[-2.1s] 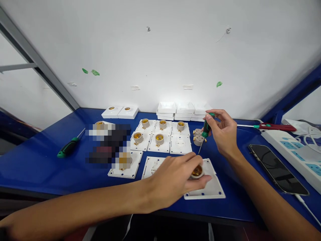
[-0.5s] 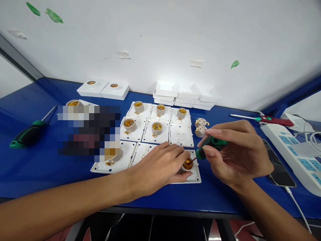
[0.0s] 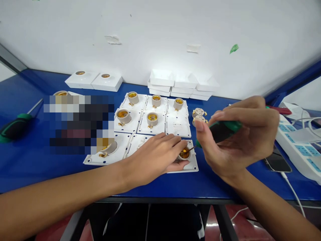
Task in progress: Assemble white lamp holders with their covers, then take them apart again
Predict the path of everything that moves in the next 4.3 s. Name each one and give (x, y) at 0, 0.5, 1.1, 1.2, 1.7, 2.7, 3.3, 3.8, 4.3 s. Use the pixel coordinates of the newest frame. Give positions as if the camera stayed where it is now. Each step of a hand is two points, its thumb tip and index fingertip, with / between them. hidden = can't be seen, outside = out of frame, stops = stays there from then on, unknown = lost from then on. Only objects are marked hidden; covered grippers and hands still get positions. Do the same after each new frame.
green and black screwdriver: (216, 133) (209, 147) (211, 141) (211, 141) (209, 149) (216, 134) (225, 134) (218, 135) (214, 132)
right hand: (191, 123)/(205, 122) (196, 137)/(196, 142) (217, 143)/(208, 122) (215, 145)/(202, 122) (224, 162)/(209, 149) (239, 124)/(232, 127) (245, 129)/(236, 129) (238, 120)/(223, 121) (232, 115)/(214, 114)

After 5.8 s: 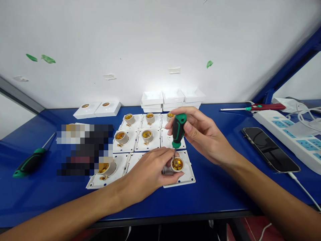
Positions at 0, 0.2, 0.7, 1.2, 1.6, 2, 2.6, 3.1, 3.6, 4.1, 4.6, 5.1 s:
green and black screwdriver: (178, 134) (177, 134) (177, 142) (180, 152) (178, 150) (177, 150) (176, 147) (176, 149) (175, 147) (176, 143) stops
right hand: (184, 126)/(172, 114) (183, 128)/(169, 117) (177, 147)/(166, 135) (186, 157)/(173, 153) (187, 146)/(173, 143) (189, 144)/(174, 143) (187, 141)/(175, 135) (190, 140)/(175, 136) (187, 139)/(172, 134) (186, 130)/(171, 126) (184, 130)/(167, 124) (185, 132)/(168, 126)

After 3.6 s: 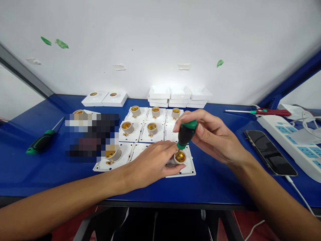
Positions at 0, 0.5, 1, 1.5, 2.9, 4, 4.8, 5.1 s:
green and black screwdriver: (184, 137) (185, 133) (184, 134) (186, 134) (213, 109) (219, 107) (213, 113) (214, 113)
round lamp socket with brass insert: (180, 157) (179, 158) (179, 157) (180, 157) (181, 148) (201, 135) stops
round lamp socket with brass insert: (152, 129) (152, 129) (152, 129) (152, 129) (152, 129) (152, 129) (156, 128) (153, 121)
white square base plate: (152, 133) (152, 133) (152, 133) (152, 133) (152, 133) (152, 133) (158, 137) (158, 129)
left hand: (185, 165)/(179, 159) (184, 166)/(180, 156) (185, 166)/(181, 154) (186, 166)/(181, 154) (190, 157)/(185, 143) (201, 139)/(199, 135) (159, 131)/(153, 125) (159, 123)/(155, 118)
right hand: (195, 131)/(182, 125) (195, 123)/(182, 117) (193, 123)/(178, 115) (194, 124)/(179, 117) (228, 87)/(222, 81) (233, 87)/(227, 86) (222, 93)/(215, 93) (223, 93)/(217, 91)

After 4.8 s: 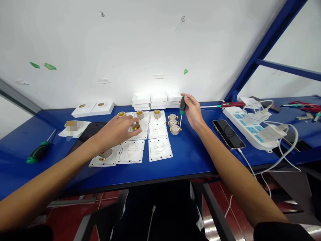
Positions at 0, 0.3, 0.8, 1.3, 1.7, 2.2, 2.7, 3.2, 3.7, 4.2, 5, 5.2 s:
green and black screwdriver: (182, 110) (182, 110) (180, 111) (180, 110) (180, 111) (181, 110) (181, 111) (164, 119) (155, 124) (154, 125) (159, 129) (155, 126)
white square base plate: (160, 149) (160, 149) (160, 149) (160, 149) (160, 149) (160, 140) (158, 125) (156, 130) stops
round lamp socket with brass insert: (135, 127) (133, 120) (159, 134) (145, 131) (133, 131) (161, 147) (159, 135) (163, 147) stops
white square base plate: (138, 133) (136, 124) (162, 140) (147, 136) (136, 136) (163, 155) (162, 139) (163, 151) stops
white square base plate: (157, 131) (157, 131) (157, 131) (140, 128) (138, 129) (136, 131) stops
left hand: (142, 130)/(138, 127) (139, 123)/(136, 120) (164, 137)/(161, 134) (150, 133)/(146, 134) (138, 132)/(135, 134) (165, 150)/(161, 152) (165, 138)/(161, 135) (166, 152)/(165, 144) (166, 152)/(162, 147) (166, 152)/(162, 146) (166, 153)/(163, 145) (166, 153)/(164, 145)
right hand: (184, 96)/(181, 96) (184, 96)/(181, 94) (181, 95)/(179, 94) (182, 94)/(179, 94) (183, 93)/(179, 93) (184, 93)/(181, 93) (183, 94)/(180, 94) (168, 105)/(163, 101) (156, 120)/(149, 112) (157, 120)/(150, 113) (157, 121)/(154, 119) (155, 130)/(146, 118)

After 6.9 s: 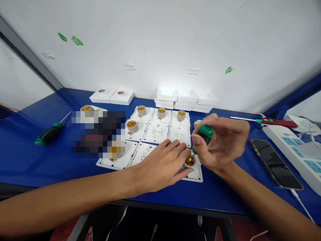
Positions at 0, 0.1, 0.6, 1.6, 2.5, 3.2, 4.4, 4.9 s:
green and black screwdriver: (202, 139) (203, 139) (207, 137) (208, 138) (201, 136) (200, 132) (199, 132) (201, 135)
right hand: (191, 135)/(206, 124) (200, 136)/(216, 124) (216, 127)/(215, 114) (218, 133)/(207, 116) (204, 127)/(203, 119) (201, 127)/(196, 114) (192, 131)/(198, 120) (189, 137)/(192, 125)

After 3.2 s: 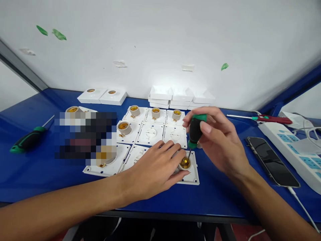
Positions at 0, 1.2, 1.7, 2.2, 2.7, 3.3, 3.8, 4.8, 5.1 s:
green and black screwdriver: (195, 135) (194, 134) (196, 138) (193, 147) (194, 145) (194, 138) (196, 138) (200, 144) (199, 140)
right hand: (196, 129)/(190, 115) (187, 133)/(193, 120) (184, 140)/(185, 127) (200, 151)/(188, 135) (210, 143)/(197, 139) (207, 130)/(199, 124) (208, 126)/(198, 124) (215, 137)/(204, 134) (212, 132)/(201, 129)

